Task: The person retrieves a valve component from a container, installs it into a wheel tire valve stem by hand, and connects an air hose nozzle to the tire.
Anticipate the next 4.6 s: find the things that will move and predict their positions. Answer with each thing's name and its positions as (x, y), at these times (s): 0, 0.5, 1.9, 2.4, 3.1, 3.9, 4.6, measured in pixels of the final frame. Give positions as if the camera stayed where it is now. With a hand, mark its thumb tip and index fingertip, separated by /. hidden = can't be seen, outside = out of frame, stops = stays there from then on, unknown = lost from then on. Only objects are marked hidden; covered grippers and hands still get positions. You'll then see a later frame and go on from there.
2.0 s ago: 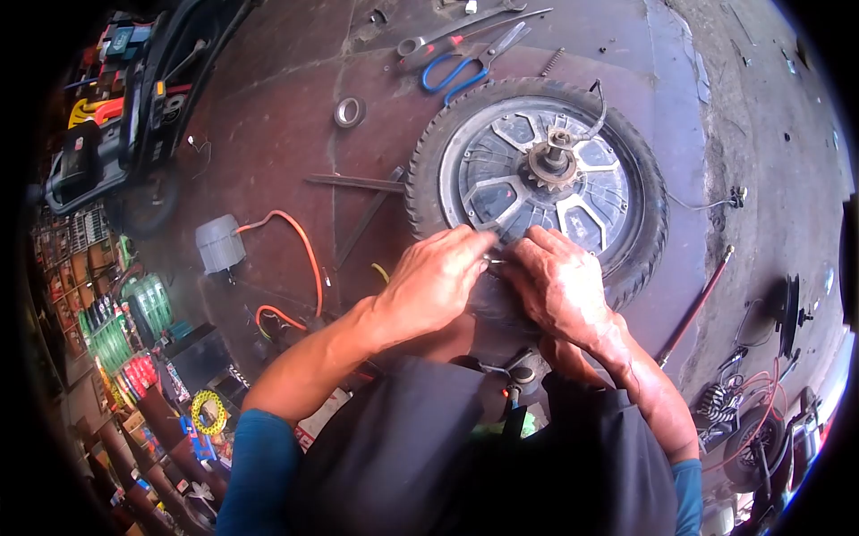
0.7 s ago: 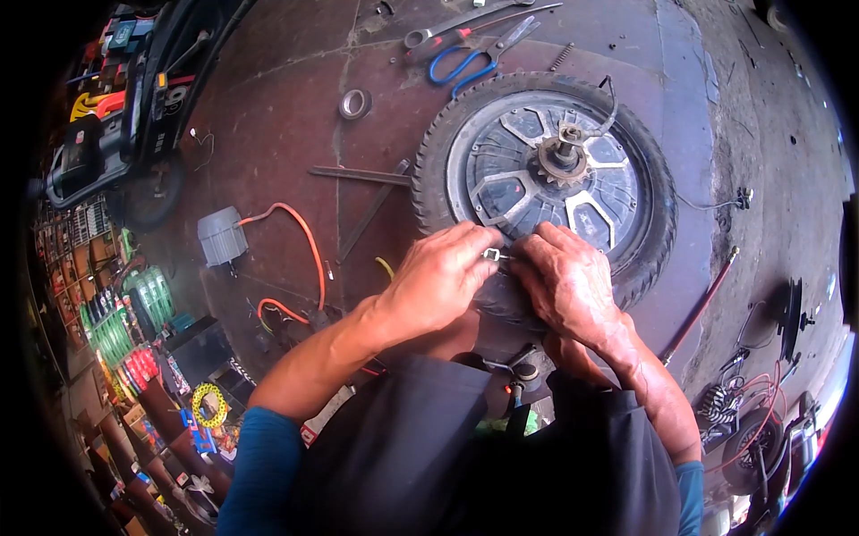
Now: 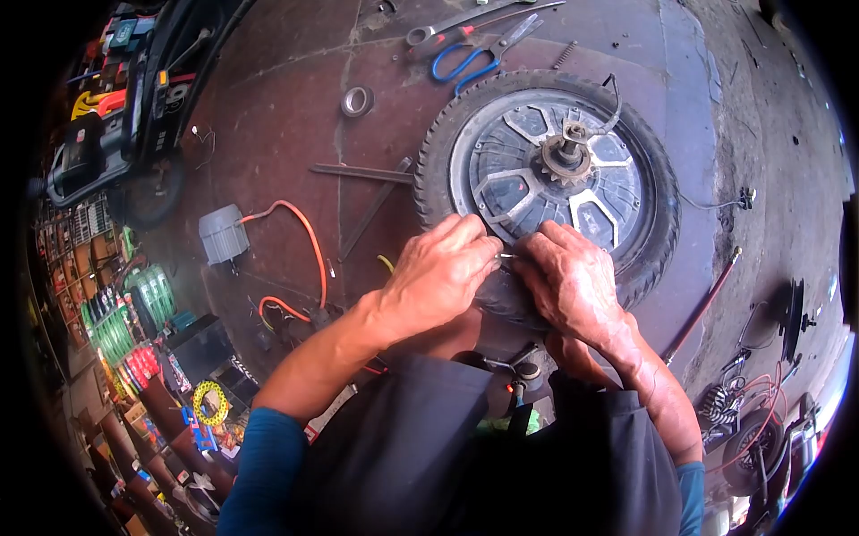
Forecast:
small metal valve core tool: (503, 256) (508, 255) (508, 256) (507, 257) (476, 253) (496, 258) (497, 256)
left hand: (488, 265)/(501, 239) (496, 268)/(502, 251) (503, 263)/(505, 250) (499, 259)/(501, 247) (474, 262)/(484, 235) (480, 266)/(498, 243) (487, 266)/(496, 242)

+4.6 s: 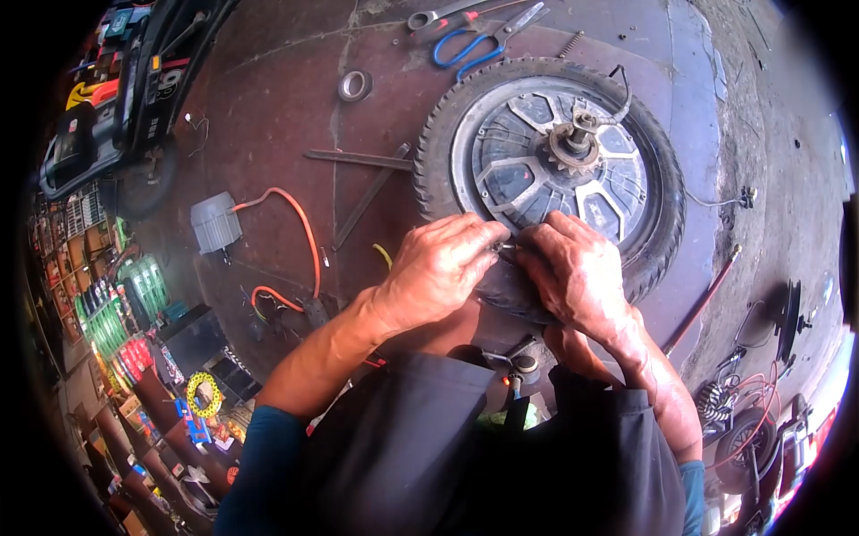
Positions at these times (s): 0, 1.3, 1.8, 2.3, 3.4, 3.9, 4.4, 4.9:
small metal valve core tool: (502, 247) (510, 248) (508, 249) (506, 251) (507, 245) (511, 250) (503, 245) (385, 216)
left hand: (491, 256)/(502, 232) (497, 249)/(500, 238) (488, 259)/(506, 234) (490, 258)/(507, 235) (499, 250)/(502, 231) (505, 260)/(509, 237) (494, 244)/(492, 231) (381, 218)/(383, 214)

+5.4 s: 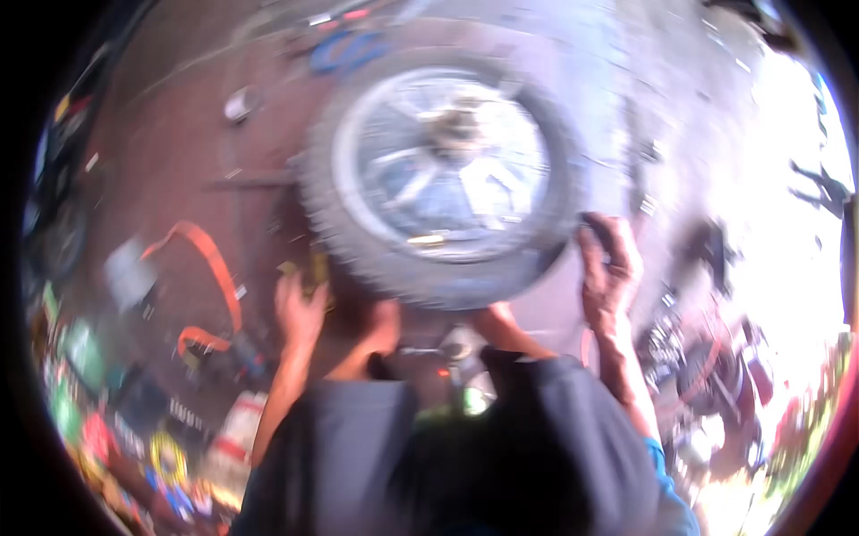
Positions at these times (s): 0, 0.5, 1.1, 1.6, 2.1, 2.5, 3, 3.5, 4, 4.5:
yellow air blow gun: (314, 272) (311, 294) (172, 370) outside (474, 531) stops
short red inflator hose: (622, 257) (622, 259) (758, 351) hidden outside hidden hidden outside outside outside
long orange air hose with metal coupler: (705, 368) (662, 410) (682, 505) hidden hidden hidden outside outside outside outside
left hand: (315, 284)/(296, 270) (327, 299)/(301, 284) (172, 398)/(177, 355) unknown
right hand: (573, 232)/(577, 219) (586, 316)/(603, 315) (687, 404)/(683, 391) outside/(685, 535) outside outside outside outside outside outside

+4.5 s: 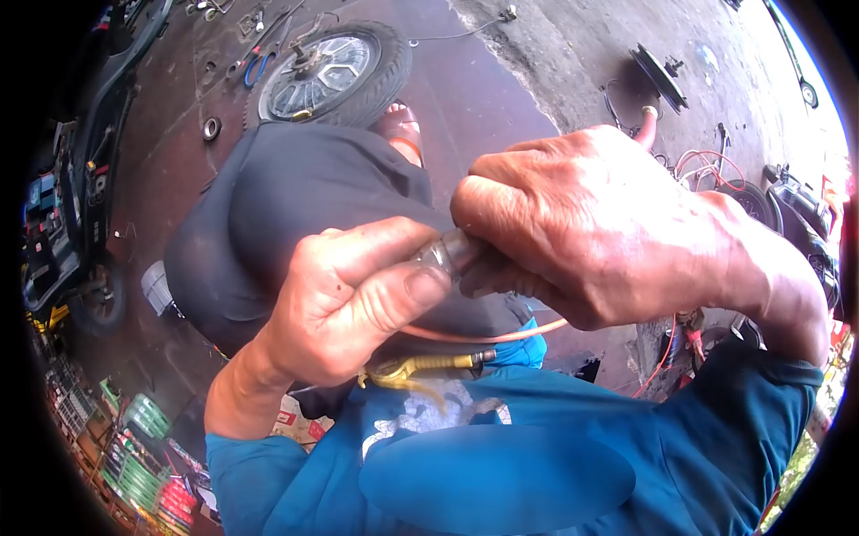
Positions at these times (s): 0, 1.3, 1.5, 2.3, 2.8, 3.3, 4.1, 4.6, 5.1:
yellow air blow gun: (413, 368) (413, 368) (413, 368) (404, 371) (195, 318) (184, 317) (221, 307) (232, 302) (118, 122)
short red inflator hose: (647, 130) (486, 217) (486, 217) (486, 217) (486, 217) hidden hidden hidden hidden
long orange air hose with metal coupler: (490, 339) (463, 364) (416, 316) (639, 97) (582, 104) (485, 72) (516, 46) (275, 40) (176, 79)
left hand: (440, 272)/(456, 254) (363, 326)/(364, 191) (402, 209)/(397, 113) (367, 393)/(376, 366) (234, 361)/(151, 301) (185, 379)/(156, 310) (216, 355)/(192, 308) (215, 336)/(196, 298) (83, 121)/(95, 118)
right hand: (482, 279)/(515, 230) (470, 297)/(472, 196) (449, 287)/(488, 121) (586, 148)/(563, 109) (387, 220)/(398, 141) (243, 174)/(238, 103) (263, 251)/(233, 184) (254, 260)/(230, 179) (178, 98)/(173, 76)

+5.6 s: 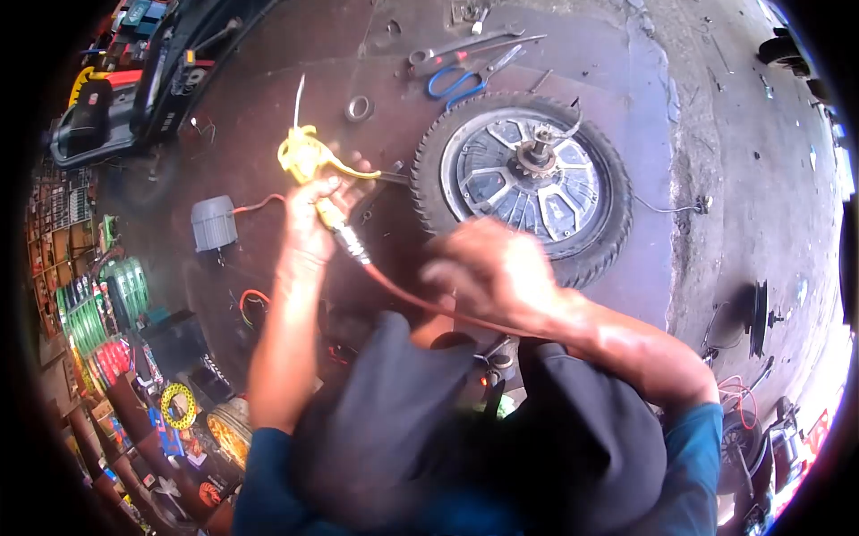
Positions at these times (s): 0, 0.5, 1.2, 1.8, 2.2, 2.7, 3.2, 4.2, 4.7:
yellow air blow gun: (307, 161) (352, 223) (136, 199) (353, 242) (379, 248) (385, 249) (392, 248) stops
long orange air hose with metal coupler: (429, 307) (445, 351) (433, 289) (421, 360) (418, 367) (420, 365) (416, 363) (430, 362) (432, 360)
left hand: (337, 182)/(345, 151) (348, 263)/(378, 236) (161, 206)/(158, 181) (356, 264)/(377, 248) (377, 267)/(393, 249) (382, 271)/(401, 249) stops
right hand: (447, 273)/(442, 242) (512, 247)/(510, 227) (601, 303)/(600, 319) (512, 247)/(516, 232) (500, 242)/(506, 235) (502, 243)/(507, 239) (496, 242)/(496, 231) (498, 244)/(496, 234) (502, 244)/(501, 239)

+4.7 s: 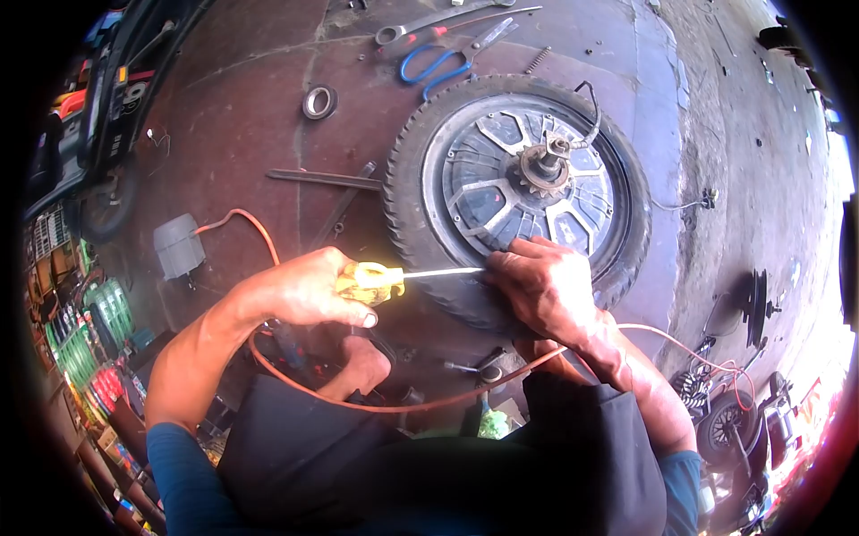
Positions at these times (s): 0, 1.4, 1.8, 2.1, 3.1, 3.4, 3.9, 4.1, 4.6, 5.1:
small metal valve core tool: hidden hidden hidden hidden (359, 251) (421, 235) (483, 276) (482, 273) stops
yellow air blow gun: (372, 281) (269, 276) (265, 268) stops
long orange air hose with metal coupler: (429, 405) (412, 358) (419, 358) stops
left hand: (365, 325)/(377, 295) (261, 255)/(250, 245) (366, 203)/(376, 204) (407, 180)/(422, 183) (362, 247)/(358, 241) (414, 243)/(409, 233) (477, 278)/(476, 266) (474, 274)/(475, 263) (476, 270)/(474, 260) (485, 270)/(481, 260)

